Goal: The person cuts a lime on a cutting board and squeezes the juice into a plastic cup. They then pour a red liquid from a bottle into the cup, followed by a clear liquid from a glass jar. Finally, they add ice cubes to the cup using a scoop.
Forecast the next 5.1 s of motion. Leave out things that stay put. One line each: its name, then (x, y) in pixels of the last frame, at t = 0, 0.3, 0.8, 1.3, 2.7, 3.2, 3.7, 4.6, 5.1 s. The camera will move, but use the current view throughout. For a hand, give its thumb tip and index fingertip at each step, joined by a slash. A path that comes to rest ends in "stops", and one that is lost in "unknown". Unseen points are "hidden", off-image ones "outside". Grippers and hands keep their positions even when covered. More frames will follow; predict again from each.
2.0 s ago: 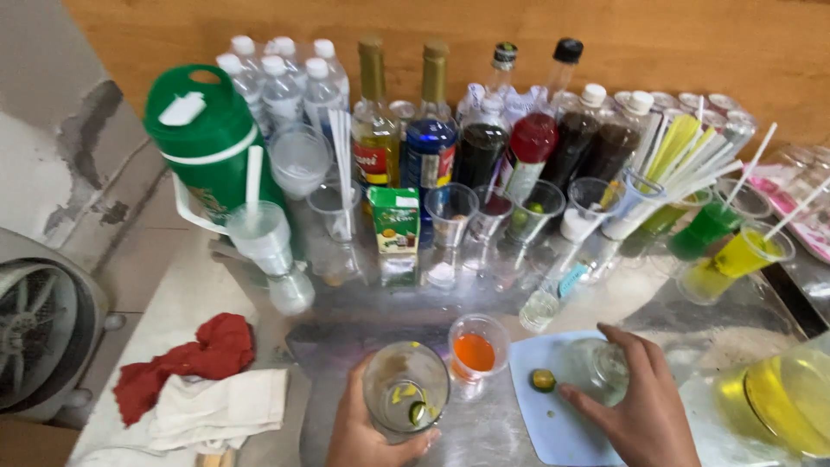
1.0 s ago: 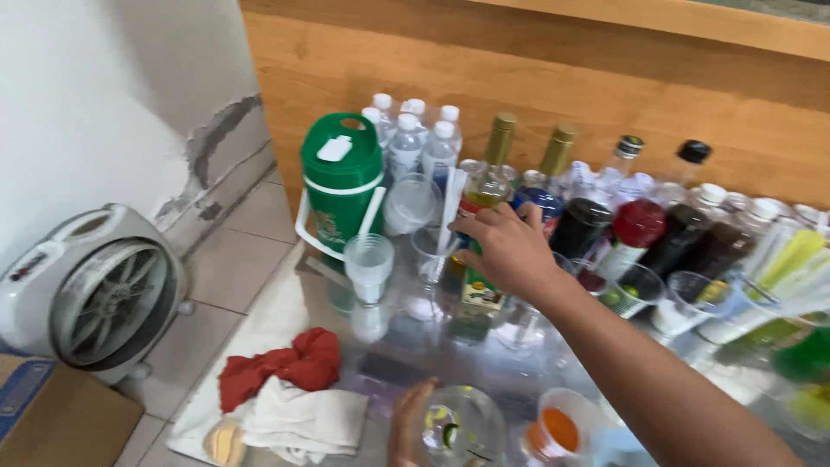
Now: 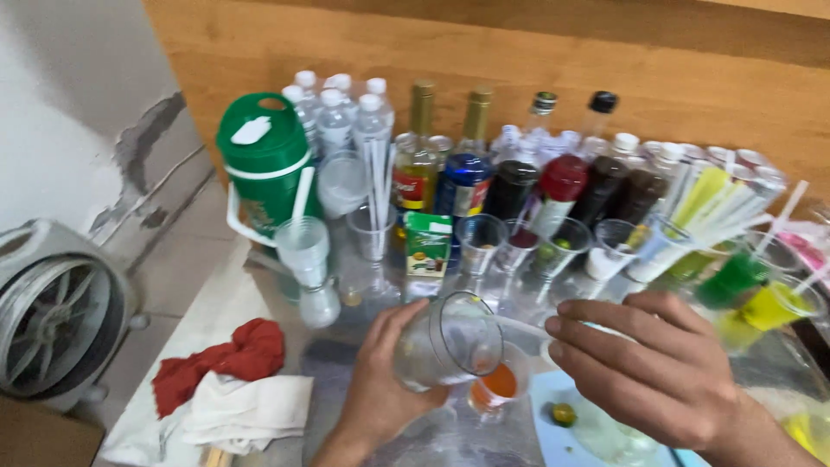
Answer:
clear plastic shaker body: (446, 342) (469, 335) (494, 329) (500, 323) (495, 325) (480, 320) (474, 319) (460, 326) (455, 333)
white plastic spoon: (516, 326) hidden hidden hidden (548, 343) (547, 346) (554, 349) (568, 372) (558, 354)
squeezed lime piece: hidden hidden hidden (457, 326) (486, 333) (498, 348) (498, 352) (511, 387) (511, 387)
left hand: (446, 389)/(424, 304) (466, 382)/(455, 291) (475, 365)/(488, 277) (485, 357)/(488, 266) (461, 335)/(499, 271) (440, 310)/(492, 272) (432, 310)/(485, 273) (435, 345)/(461, 283) (440, 368)/(444, 289)
right hand: (571, 366)/(554, 351) (622, 386)/(595, 362) (558, 363)/(543, 350) (572, 359)/(561, 344) (580, 366)/(557, 355) (579, 361)/(565, 357) (613, 376)/(589, 364) (654, 409)/(624, 390) (638, 383)/(616, 378)

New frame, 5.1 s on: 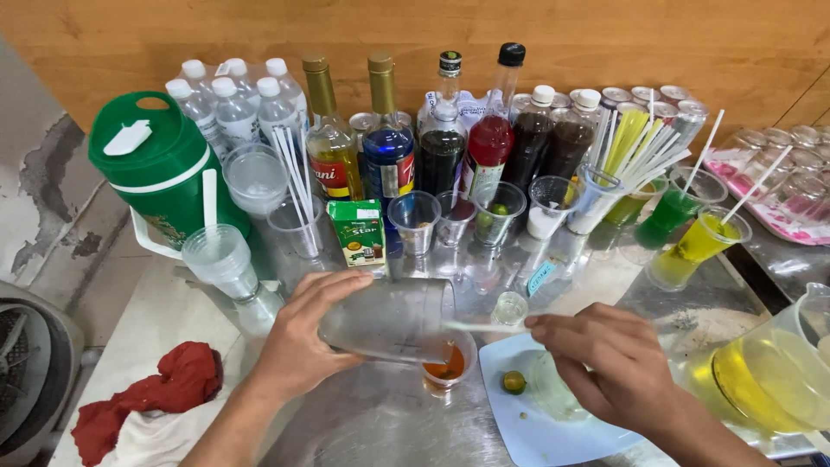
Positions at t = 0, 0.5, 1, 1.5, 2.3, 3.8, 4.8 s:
clear plastic shaker body: (386, 320) (381, 314) (378, 309) (383, 310) outside (427, 453) (326, 383)
white plastic spoon: (482, 327) (480, 329) (488, 338) (432, 313) outside (451, 456) (420, 280)
left hand: (378, 358)/(367, 277) (367, 346)/(365, 272) (361, 344)/(361, 268) (392, 362)/(345, 289) outside/(412, 424) outside/(395, 397) (356, 415)/(296, 366)
right hand: (561, 344)/(540, 342) (567, 343)/(540, 334) (572, 338)/(546, 329) (499, 321)/(489, 281) (534, 414)/(574, 330) (546, 423)/(573, 356) (513, 274)/(507, 294)

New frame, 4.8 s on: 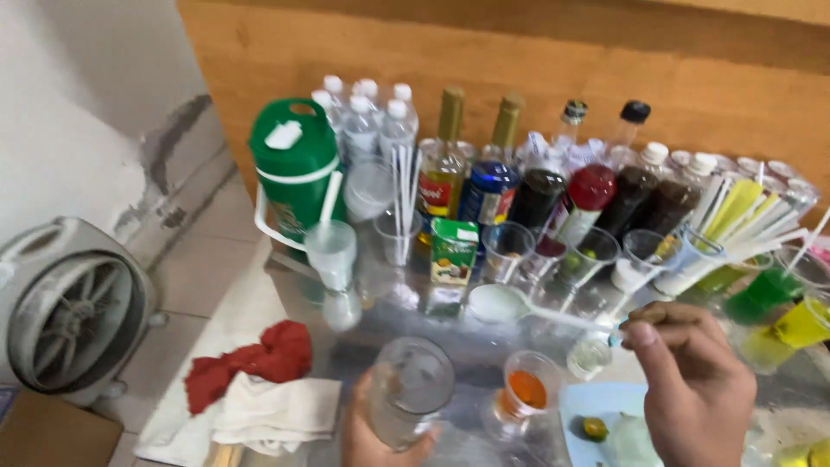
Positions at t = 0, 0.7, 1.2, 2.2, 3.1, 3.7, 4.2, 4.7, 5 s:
clear plastic shaker body: (410, 392) (408, 379) (395, 371) (420, 401) outside outside outside (446, 449) (453, 435)
clear domed shaker strainer lid: (633, 444) (633, 444) (633, 444) (633, 444) outside outside (531, 434) (483, 408) (481, 400)
small clear shaker cap: (590, 354) (590, 354) (590, 354) (590, 354) (590, 354) (590, 354) (573, 359) (570, 335) (530, 360)
white plastic spoon: (534, 311) (485, 258) (360, 235) hidden hidden hidden hidden hidden hidden
left hand: (435, 429)/(383, 368) (437, 422)/(381, 360) (428, 411)/(366, 361) (442, 453)/(389, 362) outside/(487, 447) (514, 460)/(509, 463) unknown
right hand: (637, 323)/(626, 342) (562, 258)/(548, 282) (409, 213)/(415, 249) outside/(731, 449) outside/(634, 427) outside/(624, 430) (590, 367)/(568, 339) (578, 347)/(569, 297) (512, 371)/(518, 354)

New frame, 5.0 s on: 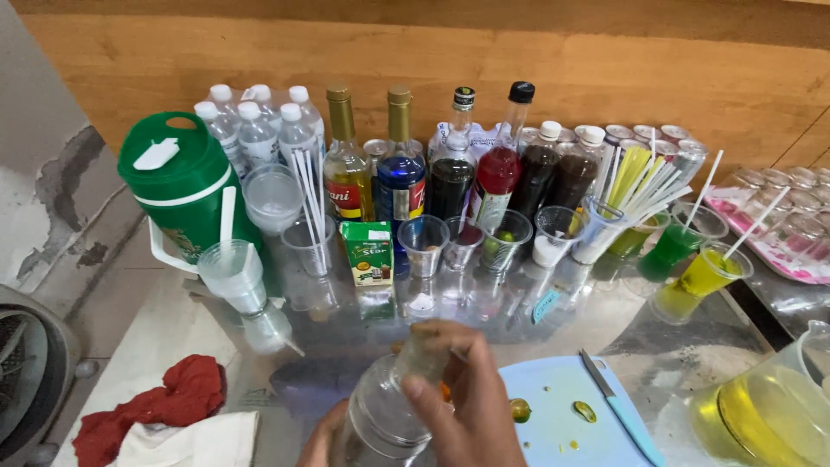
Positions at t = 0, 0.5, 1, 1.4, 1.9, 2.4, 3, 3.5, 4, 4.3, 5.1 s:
clear plastic shaker body: (367, 445) (311, 353) (293, 333) (297, 333) (299, 321) (305, 316) stops
clear domed shaker strainer lid: (393, 402) (317, 309) (285, 293) (287, 294) (290, 283) (282, 282) stops
small clear shaker cap: (423, 355) (319, 278) (279, 273) (281, 272) (284, 260) stops
plastic cup of orange drink: (450, 378) (450, 380) (462, 338) (513, 212) (495, 230) (467, 343) (463, 342) (461, 347) (460, 338) stops
thin lime slice: (585, 411) (585, 411) (585, 411) (585, 411) (585, 411) (585, 411) (585, 411) (582, 412) (490, 361) (470, 358) (474, 348)
left hand: (370, 416)/(366, 385) (348, 376)/(276, 336) (330, 346)/(264, 317) (331, 341)/(257, 315) (322, 332)/(249, 311) (390, 413)/(325, 360) (478, 381)/(455, 298) (476, 379)/(456, 316) (469, 362)/(472, 343) (466, 362)/(467, 346) (470, 358)/(465, 345)
right hand: (407, 370)/(420, 349) (425, 426)/(441, 310) (460, 362)/(448, 273) (523, 197)/(481, 110) (494, 250)/(467, 162) (469, 378)/(448, 300) (606, 440)/(589, 390) (583, 432)/(576, 409) (496, 362)/(499, 363) (476, 357)/(477, 352) (479, 352)/(480, 351)

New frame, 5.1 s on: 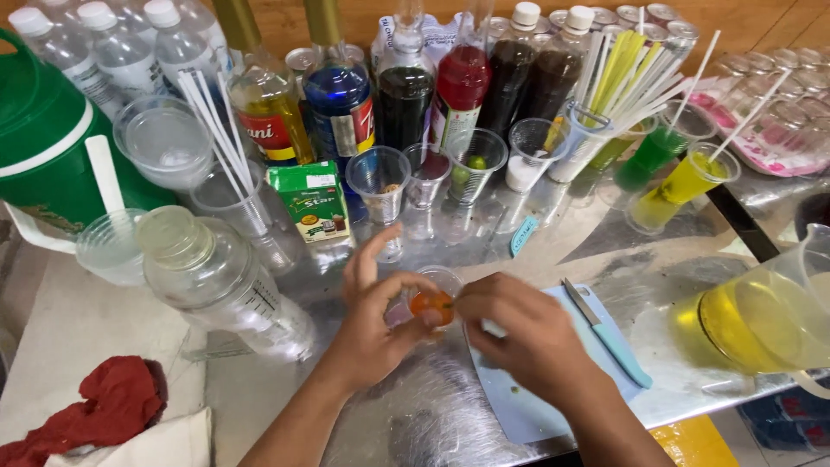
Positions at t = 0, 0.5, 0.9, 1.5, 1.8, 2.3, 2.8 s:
plastic cup of orange drink: (432, 301) (433, 304) (434, 304) (421, 309) (441, 348) outside outside
thin lime slice: (451, 306) (543, 328) (536, 327) stops
left hand: (447, 318)/(439, 301) (452, 348)/(417, 247) (456, 335)/(435, 283) (440, 331)/(423, 276) (463, 375)/(450, 301) outside outside
right hand: (458, 314)/(459, 313) (561, 349)/(558, 326) (603, 443)/(605, 422) outside outside outside outside

